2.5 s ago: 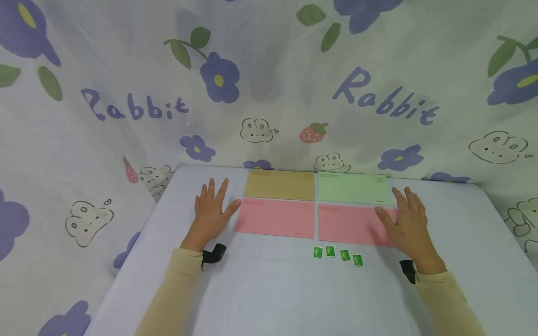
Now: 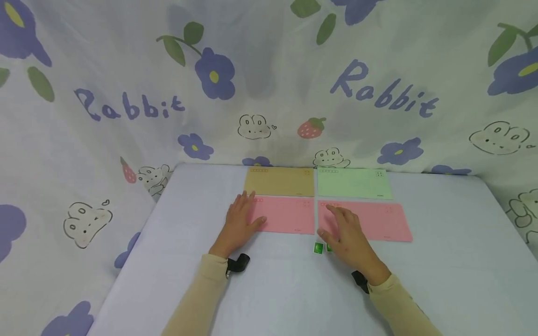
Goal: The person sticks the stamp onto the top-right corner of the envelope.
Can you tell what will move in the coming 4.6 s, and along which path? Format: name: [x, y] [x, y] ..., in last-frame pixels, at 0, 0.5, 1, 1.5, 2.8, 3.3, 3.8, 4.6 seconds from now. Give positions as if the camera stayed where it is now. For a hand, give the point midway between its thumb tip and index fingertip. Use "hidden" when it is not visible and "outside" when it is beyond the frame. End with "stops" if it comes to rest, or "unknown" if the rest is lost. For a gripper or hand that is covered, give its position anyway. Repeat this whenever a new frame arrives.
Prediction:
right hand: [315, 220] [310, 231] [309, 243] [309, 245] stops

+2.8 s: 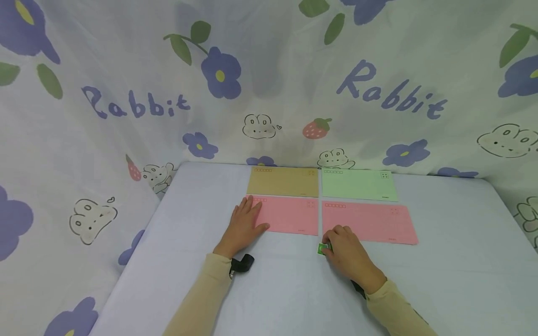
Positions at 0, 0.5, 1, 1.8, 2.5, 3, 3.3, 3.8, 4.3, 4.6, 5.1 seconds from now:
green postage stamp: [323, 248] [323, 248] [322, 249] [321, 249] [320, 245] [321, 245] [321, 243] [321, 239] [321, 233] [321, 230] [318, 226]
right hand: [316, 251] [316, 252] [317, 251] [316, 249] [315, 246] [316, 246] [317, 244] [317, 239] [316, 234] [315, 232] [313, 225]

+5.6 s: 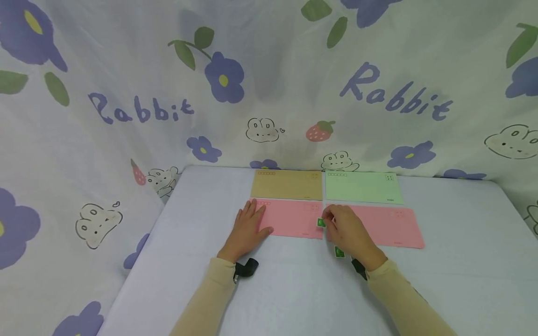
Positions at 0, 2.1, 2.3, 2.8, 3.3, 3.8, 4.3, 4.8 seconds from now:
green postage stamp: [322, 222] [318, 208] stops
right hand: [316, 222] [312, 205] stops

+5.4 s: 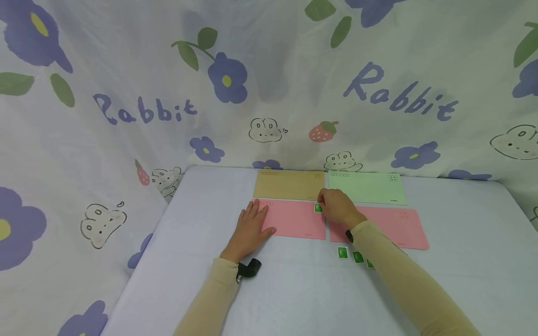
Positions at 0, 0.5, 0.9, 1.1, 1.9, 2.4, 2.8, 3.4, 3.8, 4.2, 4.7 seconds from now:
right hand: [312, 205] [312, 205] [312, 205] [312, 205] [312, 205] [312, 205] [312, 206] [315, 208] [316, 210] [317, 213] [321, 213]

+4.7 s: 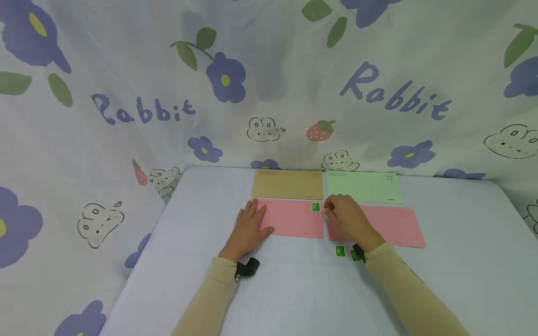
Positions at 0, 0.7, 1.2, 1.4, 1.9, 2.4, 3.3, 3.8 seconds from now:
right hand: [319, 211] [323, 219] [325, 224] [326, 227] [328, 231] [332, 236] [335, 244] [335, 247]

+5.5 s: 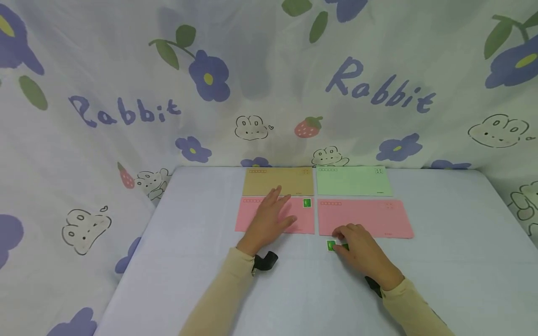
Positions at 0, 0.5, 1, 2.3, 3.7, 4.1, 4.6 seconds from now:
left hand: [284, 207] [298, 207] [309, 208] [321, 211] [322, 215] [324, 217] [324, 220]

